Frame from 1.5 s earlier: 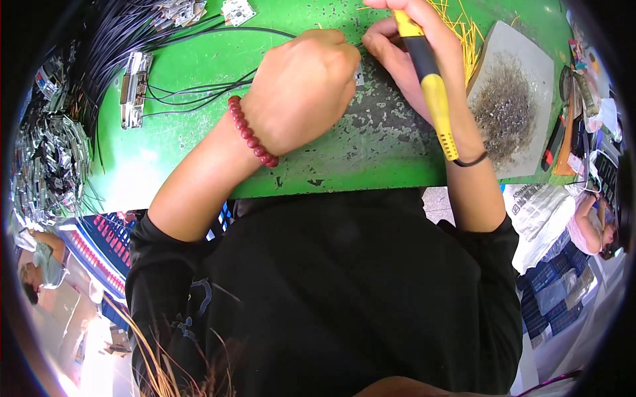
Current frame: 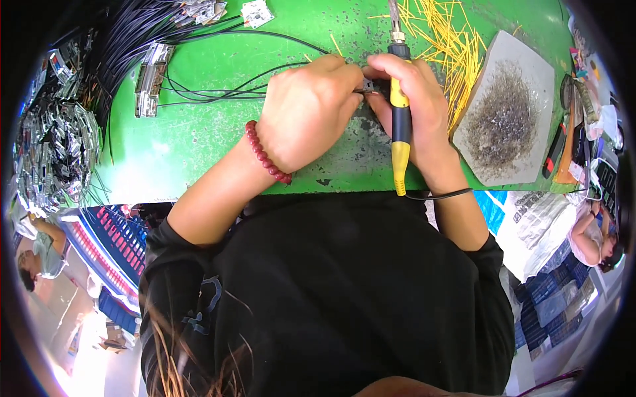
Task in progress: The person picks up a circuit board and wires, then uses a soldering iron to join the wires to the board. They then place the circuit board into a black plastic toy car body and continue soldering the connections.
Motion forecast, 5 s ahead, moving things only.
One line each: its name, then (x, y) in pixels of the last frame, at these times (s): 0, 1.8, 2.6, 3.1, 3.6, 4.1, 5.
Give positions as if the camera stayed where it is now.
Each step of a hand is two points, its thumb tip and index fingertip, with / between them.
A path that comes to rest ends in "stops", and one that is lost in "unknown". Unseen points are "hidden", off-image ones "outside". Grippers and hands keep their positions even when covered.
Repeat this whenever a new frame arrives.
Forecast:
yellow and black soldering iron: (399, 99) (451, 143) (433, 102) (417, 103) (425, 105) (415, 109) (456, 149)
left hand: (352, 95)/(352, 86) (356, 84)/(350, 80) (356, 84)/(351, 80) (357, 85)/(349, 80) (358, 83)/(350, 80) (356, 92)/(353, 91) (350, 87)/(343, 91)
right hand: (371, 93)/(369, 60) (437, 130)/(444, 119) (390, 84)/(395, 53) (380, 85)/(382, 57) (388, 86)/(391, 58) (385, 91)/(383, 64) (442, 140)/(447, 126)

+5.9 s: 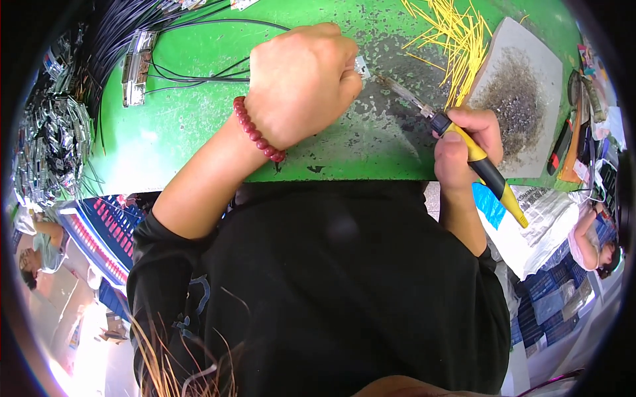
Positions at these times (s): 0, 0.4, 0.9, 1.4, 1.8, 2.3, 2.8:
yellow and black soldering iron: (459, 139) (457, 136) (452, 135) (456, 134) (455, 134) (403, 89) (395, 90)
right hand: (444, 132)/(452, 114) (435, 125)/(444, 112) (430, 125)/(440, 111) (434, 124)/(443, 108) (433, 123)/(442, 108) (384, 83)/(366, 50) (374, 80)/(356, 54)

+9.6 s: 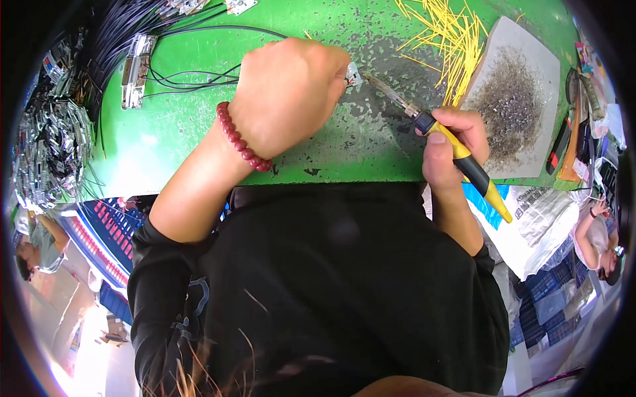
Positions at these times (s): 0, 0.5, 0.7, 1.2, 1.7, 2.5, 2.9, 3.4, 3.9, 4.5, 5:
yellow and black soldering iron: (445, 139) (441, 136) (451, 138) (445, 135) (446, 136) (355, 90) (402, 106) (412, 85) (526, 34) (471, 154) outside
small white circuit board: (353, 75) (353, 73) (354, 74) (351, 74) (353, 74) (345, 79) (341, 83) stops
black plastic toy car body: hidden hidden hidden hidden hidden hidden hidden hidden hidden (360, 1) outside
left hand: (334, 77)/(324, 78) (335, 74)/(326, 75) (336, 75)/(327, 76) (334, 80)/(327, 79) (332, 89)/(331, 81) (241, 103)/(213, 59) unknown
right hand: (427, 131)/(435, 113) (419, 127)/(426, 111) (432, 134)/(437, 116) (425, 127)/(432, 111) (424, 127)/(435, 109) (345, 96)/(327, 76) (362, 80)/(367, 50) (367, 75)/(372, 41) unknown

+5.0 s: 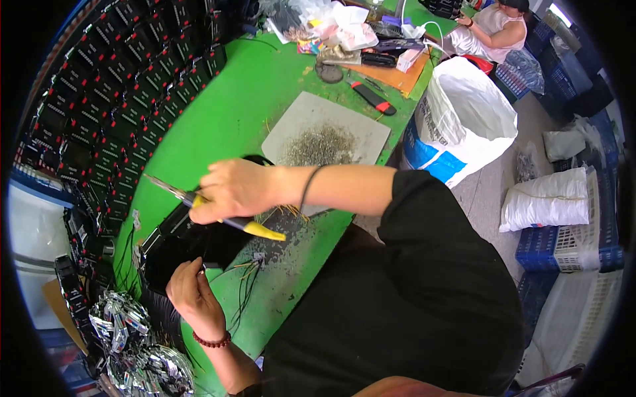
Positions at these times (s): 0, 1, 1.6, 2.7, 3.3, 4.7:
yellow and black soldering iron: (214, 209) (211, 216) (249, 254) (255, 247) (268, 229) (261, 231)
left hand: (197, 273)/(196, 262) (226, 261)/(228, 257) (235, 266)/(234, 264) (242, 267)/(241, 266) (246, 257)/(245, 259) (246, 259)/(245, 260)
right hand: (210, 216)/(206, 215) (208, 226)/(197, 225) (241, 261)/(230, 254) (250, 259)/(234, 250) (258, 244)/(245, 235) (253, 247)/(240, 234)

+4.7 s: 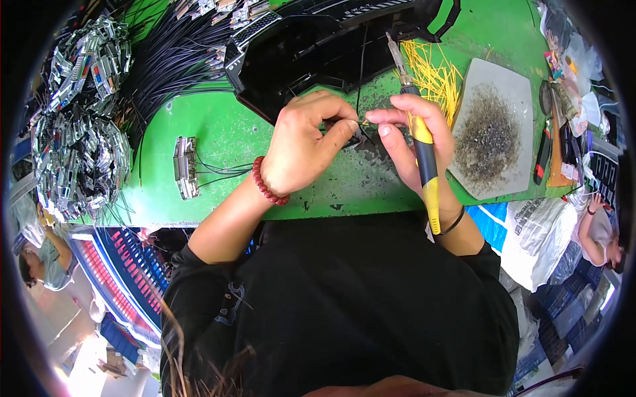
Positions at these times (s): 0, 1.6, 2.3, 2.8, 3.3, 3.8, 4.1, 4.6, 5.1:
yellow and black soldering iron: (419, 131) (398, 118) (390, 139) (388, 137) (396, 141) (533, 184) (524, 171) (523, 172) (454, 173)
right hand: (382, 128)/(390, 99) (389, 114)/(377, 99) (366, 144)/(371, 118) (365, 142)/(370, 114) (375, 143)/(379, 116) (529, 159)/(530, 153) (519, 149)/(521, 148) (515, 148)/(519, 146) (438, 165)/(442, 153)

